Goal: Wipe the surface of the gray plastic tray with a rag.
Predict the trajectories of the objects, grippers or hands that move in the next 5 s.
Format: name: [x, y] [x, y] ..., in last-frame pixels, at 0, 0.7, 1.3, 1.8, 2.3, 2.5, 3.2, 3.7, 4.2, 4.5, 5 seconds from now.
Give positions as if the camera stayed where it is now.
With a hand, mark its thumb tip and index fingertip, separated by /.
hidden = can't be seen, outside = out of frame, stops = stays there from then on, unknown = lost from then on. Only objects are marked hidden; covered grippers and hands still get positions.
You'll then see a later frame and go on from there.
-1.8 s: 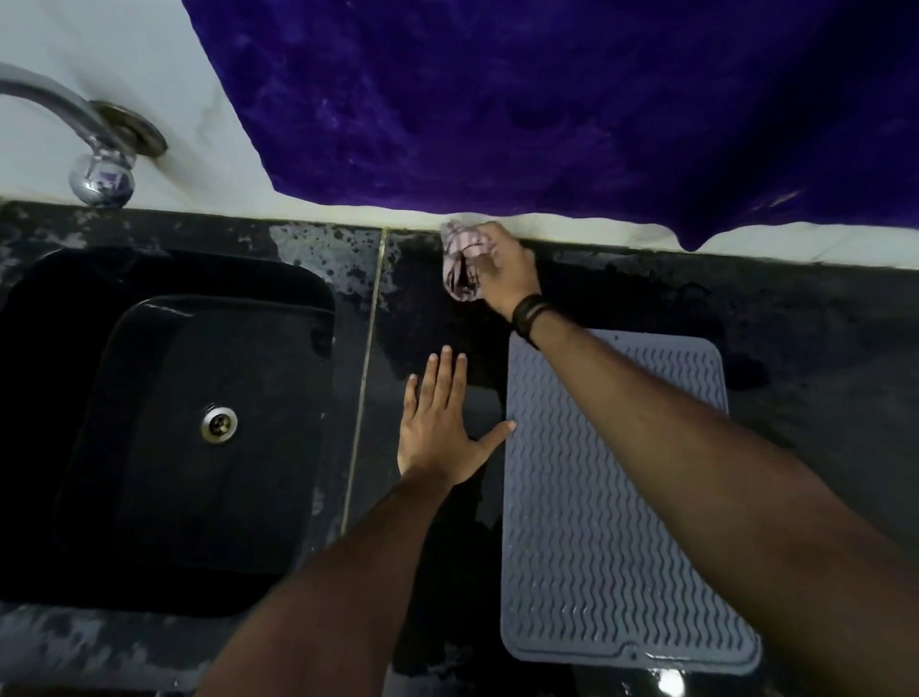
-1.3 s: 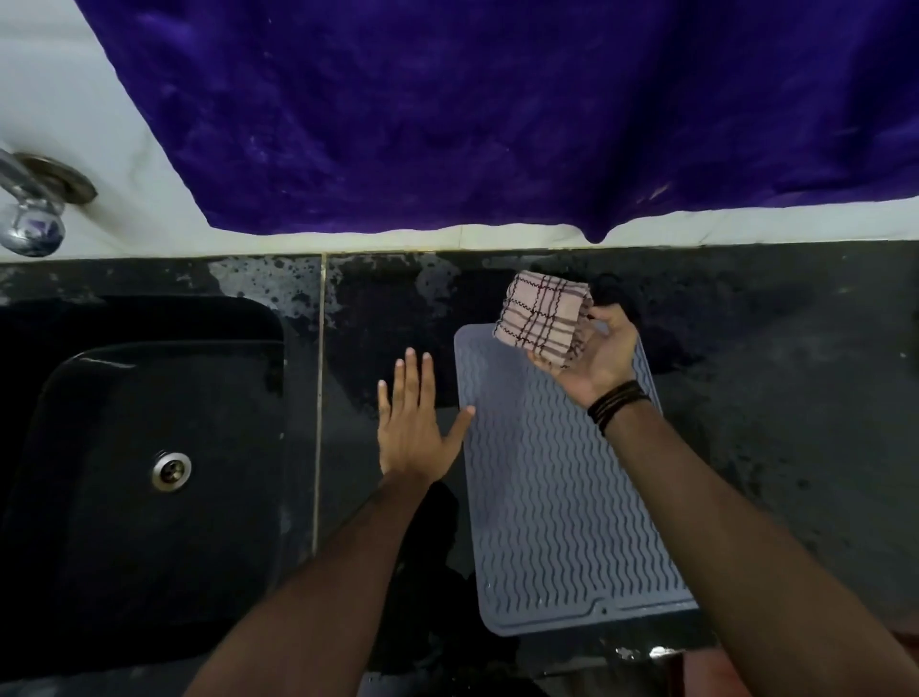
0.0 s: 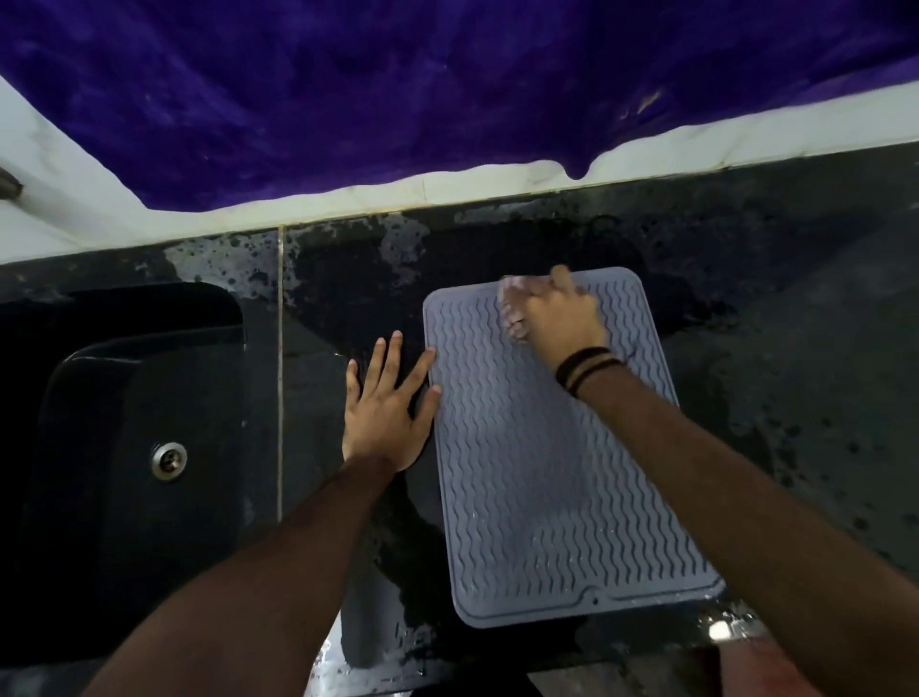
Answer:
pink checkered rag: [523, 305] [507, 313] [440, 325] [509, 354] [507, 357] [516, 347] [513, 366] [477, 379] [433, 325] [464, 384] [450, 357]
right hand: [536, 320]/[522, 288] [523, 321]/[508, 293] [454, 341]/[441, 308] [523, 359]/[516, 336] [527, 394]/[518, 352] [533, 360]/[524, 328] [525, 389]/[520, 350] [496, 411]/[481, 366] [449, 333]/[437, 299] [481, 403]/[460, 366] [463, 382]/[449, 346]

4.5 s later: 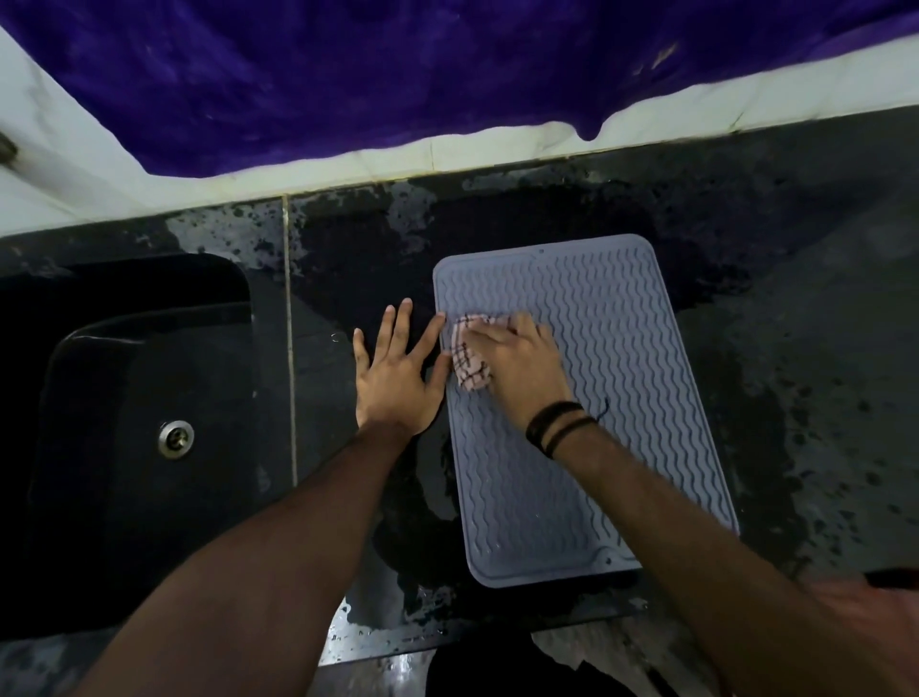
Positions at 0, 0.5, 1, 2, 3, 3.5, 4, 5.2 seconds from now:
pink checkered rag: [477, 349] [463, 323] [464, 352] [486, 422] [465, 355] [491, 463] [464, 398] [501, 494]
left hand: [443, 352]/[435, 312] [429, 348]/[429, 316] [433, 351]/[433, 312] [431, 332]/[439, 297] [440, 346]/[435, 295] [436, 332]/[433, 296] [435, 331]/[433, 296] [454, 344]/[434, 296]
right hand: [494, 368]/[473, 332] [476, 348]/[461, 312] [487, 366]/[465, 320] [504, 441]/[475, 411] [482, 389]/[472, 331] [514, 494]/[482, 448] [479, 435]/[464, 373] [524, 522]/[505, 464]

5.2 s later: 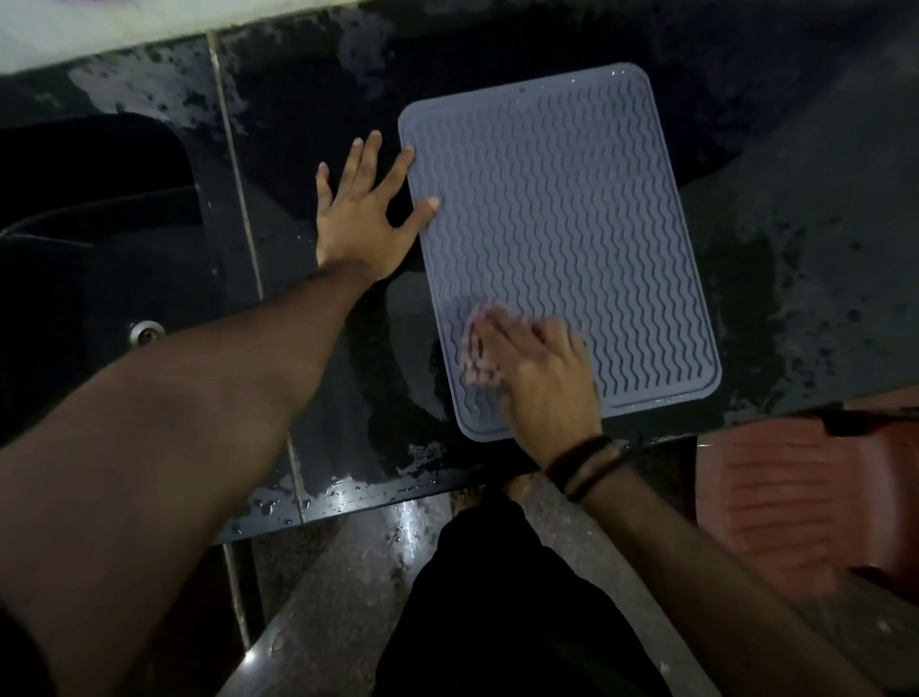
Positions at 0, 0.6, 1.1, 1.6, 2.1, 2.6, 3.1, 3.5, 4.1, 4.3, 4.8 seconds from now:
pink checkered rag: [485, 346] [500, 413] [464, 290] [521, 431] [484, 315] [506, 343] [501, 407] [531, 288] [550, 419] [555, 391] [507, 402]
right hand: [509, 371]/[489, 317] [522, 455]/[487, 396] [476, 327]/[462, 279] [548, 450]/[514, 402] [494, 364]/[480, 301] [533, 364]/[510, 326] [520, 454]/[491, 397] [561, 306]/[539, 264] [566, 464]/[536, 417] [589, 412]/[561, 374] [521, 446]/[492, 398]

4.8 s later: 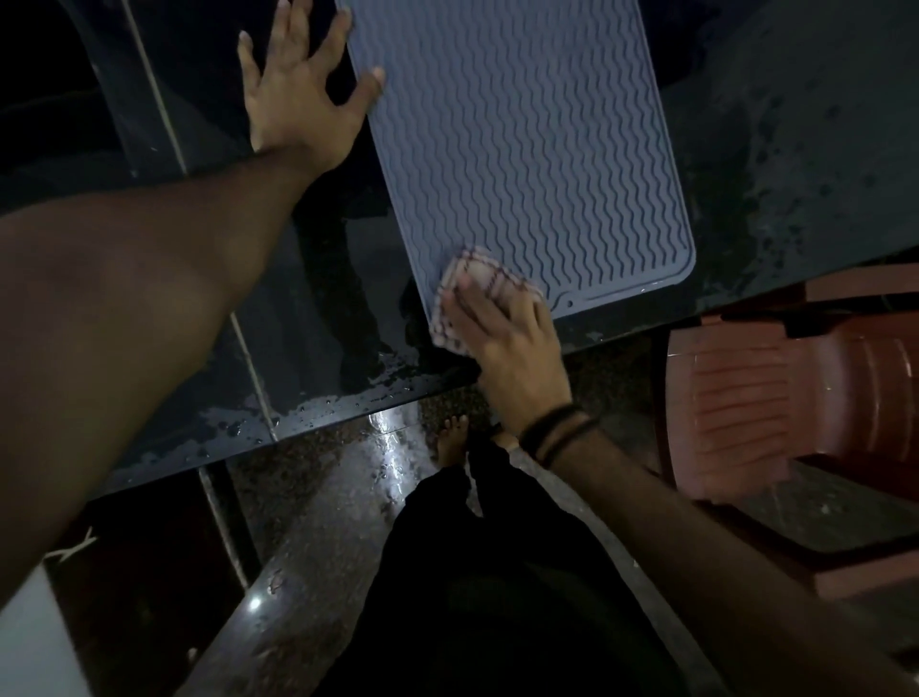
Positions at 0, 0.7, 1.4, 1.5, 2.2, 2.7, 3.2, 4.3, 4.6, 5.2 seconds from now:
pink checkered rag: [477, 299] [475, 303] [557, 301] [568, 321] [530, 291] [490, 141] [566, 290] [425, 140] [487, 272] [435, 186]
right hand: [493, 342]/[461, 298] [495, 344]/[453, 305] [556, 351]/[541, 305] [571, 368]/[551, 330] [557, 333]/[517, 296] [526, 183]/[495, 129] [598, 320]/[561, 282] [448, 183]/[428, 118] [509, 313]/[480, 262] [447, 240]/[428, 183]

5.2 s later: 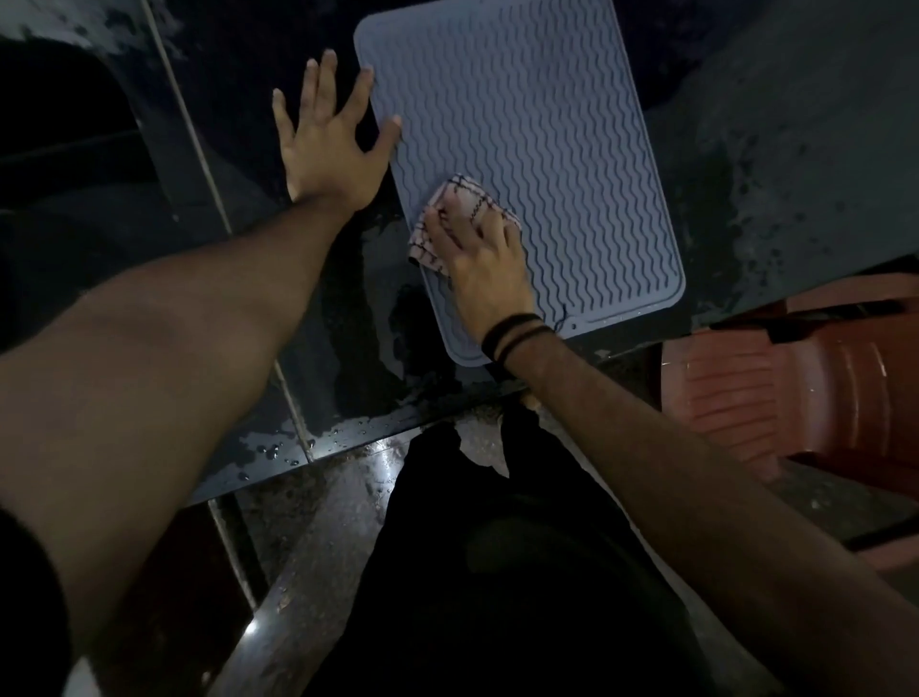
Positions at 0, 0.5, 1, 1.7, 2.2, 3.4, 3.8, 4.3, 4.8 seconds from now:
pink checkered rag: [455, 223] [533, 247] [535, 266] [473, 171] [410, 71] [492, 27] [406, 42] [342, 29] [515, 7]
right hand: [468, 271]/[448, 219] [571, 272]/[528, 232] [558, 308]/[529, 264] [498, 213]/[477, 158] [450, 104]/[424, 37] [517, 41]/[502, 11] [425, 52]/[397, 17] [375, 49]/[349, 34] [540, 21]/[526, 1]

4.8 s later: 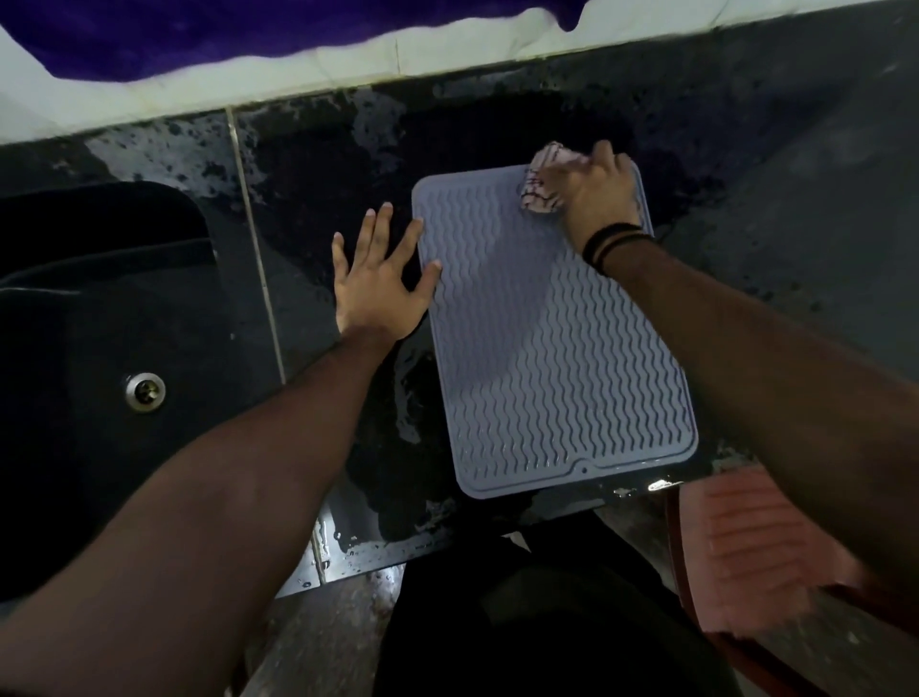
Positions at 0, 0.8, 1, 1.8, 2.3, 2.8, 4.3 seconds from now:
pink checkered rag: [551, 178] [500, 199] [524, 279] [507, 254] [546, 372] [557, 412] [612, 392]
left hand: [432, 262]/[412, 220] [433, 262]/[412, 220] [433, 262]/[412, 219] [454, 279]/[447, 230] [486, 298]/[468, 240] [538, 345]/[518, 287] [552, 352]/[521, 301]
right hand: [573, 193]/[561, 173] [519, 231]/[498, 198] [539, 318]/[519, 279] [522, 285]/[504, 249] [558, 414]/[540, 370] [567, 451]/[548, 417] [624, 434]/[605, 397]

